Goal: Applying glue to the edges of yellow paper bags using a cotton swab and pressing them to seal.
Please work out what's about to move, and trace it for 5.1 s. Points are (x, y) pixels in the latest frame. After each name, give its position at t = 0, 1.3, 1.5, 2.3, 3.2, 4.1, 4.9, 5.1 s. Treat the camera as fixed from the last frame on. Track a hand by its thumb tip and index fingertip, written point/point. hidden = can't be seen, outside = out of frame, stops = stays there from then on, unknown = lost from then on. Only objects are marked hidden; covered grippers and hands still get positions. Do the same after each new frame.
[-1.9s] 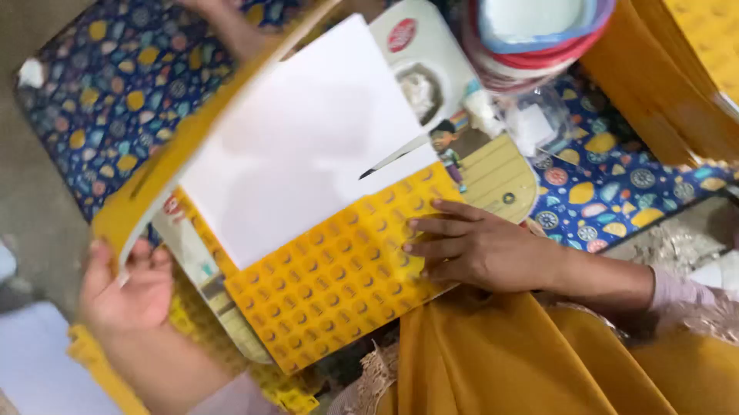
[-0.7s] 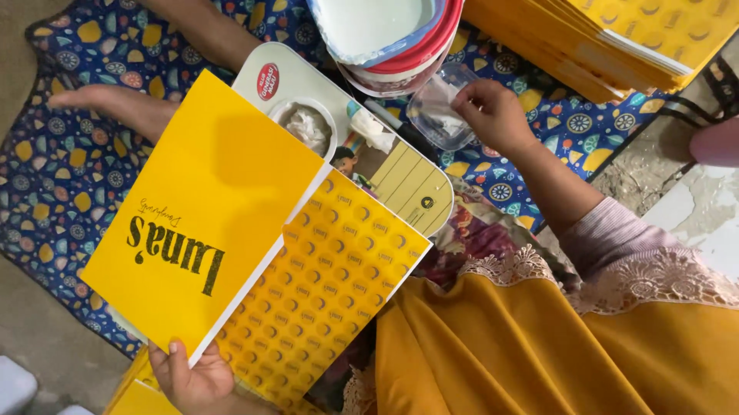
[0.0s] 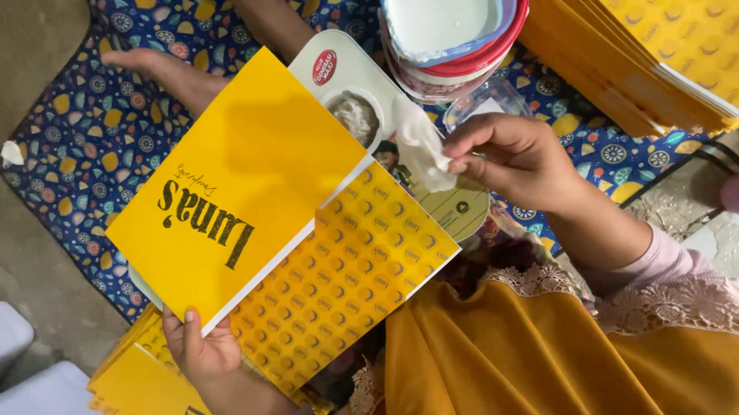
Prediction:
cotton swab: hidden (504, 143) (504, 138) (495, 47) (423, 24) (428, 8) (435, 41) (443, 38)
crumpled white tissue: (421, 144) (347, 96) stops
right hand: (456, 172)/(448, 155) (532, 149)/(525, 152) (532, 145)/(525, 144) (556, 48)/(538, 44) (467, 25)/(449, 20) (477, 4)/(456, 1) (485, 26)/(469, 31) (494, 22)/(475, 27)

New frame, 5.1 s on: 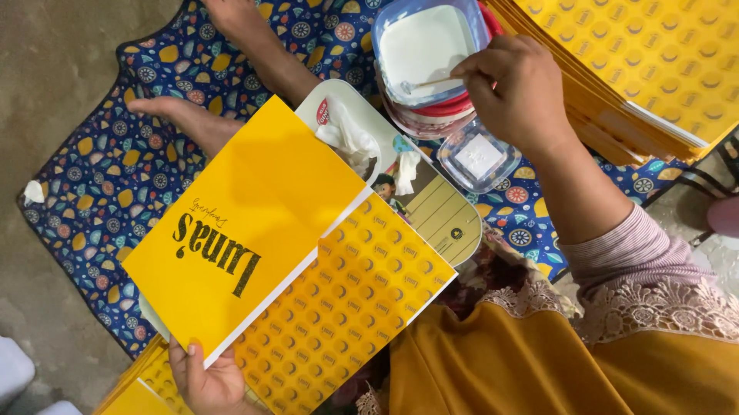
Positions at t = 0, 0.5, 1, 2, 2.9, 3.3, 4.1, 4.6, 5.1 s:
yellow Luna's paper bag: (289, 256) (292, 254) (267, 241) (225, 318) (219, 334) (213, 338) (217, 334) (220, 331) (219, 311)
cotton swab: (430, 83) (433, 89) (400, 235) (325, 304) (299, 340) (300, 325) (290, 361) (304, 293) (306, 251)
left hand: (192, 347)/(175, 323) (197, 347)/(179, 325) (187, 339)/(168, 328) (234, 377)/(219, 352) (232, 384)/(216, 361) (227, 389)/(212, 367) (229, 386)/(216, 361) stops
right hand: (474, 69)/(457, 73) (479, 75)/(463, 79) (442, 233)/(420, 226) (341, 303)/(339, 296) (321, 331)/(318, 345) (320, 324)/(319, 327) (309, 355)/(303, 357) (331, 286)/(324, 293) (336, 249)/(327, 251)

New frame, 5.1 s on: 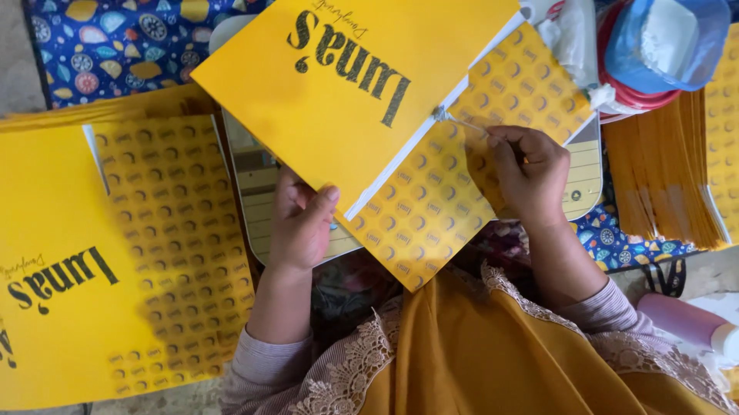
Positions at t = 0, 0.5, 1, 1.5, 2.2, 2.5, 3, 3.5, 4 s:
cotton swab: (462, 122) (490, 90) (489, 89) (447, 133) (491, 93) (461, 121) (401, 190) (419, 176) (370, 239)
left hand: (342, 186)/(328, 158) (337, 186)/(319, 151) (331, 185)/(317, 150) (336, 183)/(318, 147) (330, 188)/(312, 152) (337, 185)/(318, 146) (332, 190)/(319, 160) (336, 191)/(321, 171) (338, 188)/(328, 160)
right hand: (497, 139)/(493, 134) (521, 111)/(520, 104) (520, 112)/(516, 109) (481, 151)/(479, 154) (523, 116)/(519, 115) (499, 145)/(488, 141) (443, 198)/(439, 204) (461, 188)/(452, 191) (407, 234)/(393, 238)

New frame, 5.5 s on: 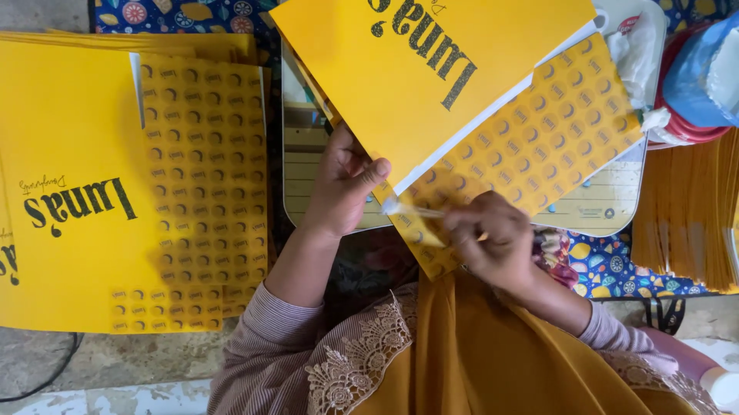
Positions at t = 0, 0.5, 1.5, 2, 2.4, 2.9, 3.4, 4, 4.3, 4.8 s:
cotton swab: (416, 210) (431, 208) (423, 208) (426, 217) (432, 207) (443, 191) (438, 198) (451, 187) (444, 192) (470, 175)
left hand: (397, 161)/(387, 127) (409, 172)/(381, 135) (411, 173)/(382, 136) (404, 167)/(380, 133) (406, 170)/(383, 134) (403, 168)/(382, 134) (405, 169)/(383, 136) (400, 164)/(380, 134) stops
right hand: (459, 217)/(446, 222) (472, 218)/(472, 231) (463, 220)/(452, 218) (472, 227)/(462, 232) (473, 217)/(462, 217) (480, 206)/(473, 203) (479, 210)/(468, 208) (491, 200)/(484, 198) (484, 204)/(476, 202) (508, 191)/(500, 193)

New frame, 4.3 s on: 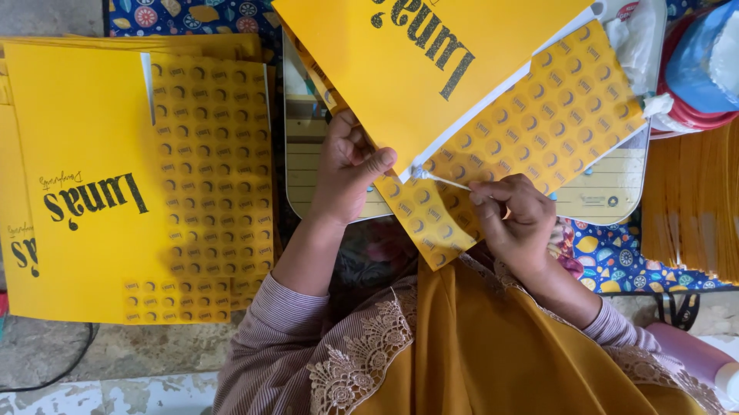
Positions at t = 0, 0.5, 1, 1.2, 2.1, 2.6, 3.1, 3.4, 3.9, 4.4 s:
cotton swab: (442, 180) (468, 163) (455, 174) (450, 178) (440, 173) (442, 174) (447, 165) (461, 163) (462, 163) (474, 142)
left hand: (397, 151)/(379, 122) (397, 152)/(377, 123) (395, 153)/(378, 122) (398, 152)/(379, 122) (398, 152)/(380, 120) (390, 154)/(370, 125) (389, 150)/(369, 117) (387, 156)/(367, 122) (387, 150)/(368, 118) (395, 151)/(371, 110)
right hand: (482, 191)/(473, 189) (506, 178)/(498, 179) (492, 185)/(486, 184) (488, 189)/(482, 186) (478, 186)/(472, 186) (485, 186)/(476, 191) (493, 182)/(483, 183) (499, 181)/(507, 193) (505, 183)/(502, 188) (508, 166)/(523, 185)

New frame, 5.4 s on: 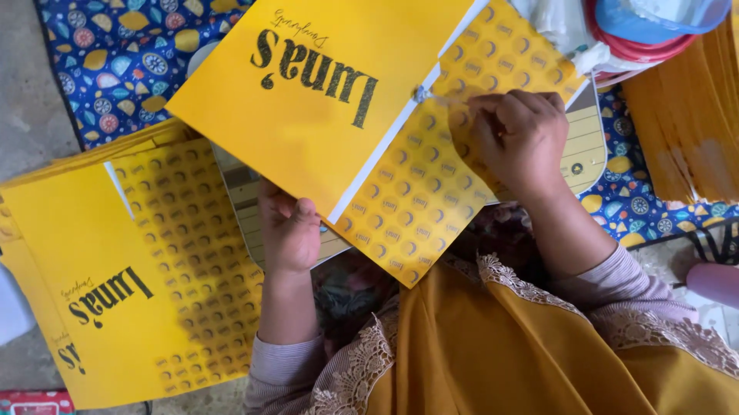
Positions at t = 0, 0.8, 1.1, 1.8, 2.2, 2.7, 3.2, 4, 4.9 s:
yellow Luna's paper bag: (378, 106) (374, 105) (379, 104) (370, 97) (371, 103) (382, 98) (385, 98) (380, 93) (381, 85)
cotton swab: (443, 98) (460, 80) (465, 130) hidden hidden hidden hidden hidden hidden
crumpled white tissue: (551, 16) (551, 16) (551, 16) (551, 16) (551, 16) outside (456, 54) (420, 86) (376, 139)
left hand: (303, 203)/(286, 168) (296, 202)/(286, 177) (291, 202)/(280, 163) (265, 201)/(263, 158) (237, 202)/(254, 167) (249, 206)/(273, 190) (263, 205)/(274, 171) (271, 194)/(267, 160) (280, 194)/(268, 157)
right hand: (479, 112)/(490, 120) (496, 94)/(489, 98) (512, 134)/(504, 138) (592, 152)/(595, 148) (624, 79)/(625, 70) (546, 36)/(553, 4) (469, 86)/(454, 66) (436, 116)/(432, 109) (396, 153)/(381, 147)

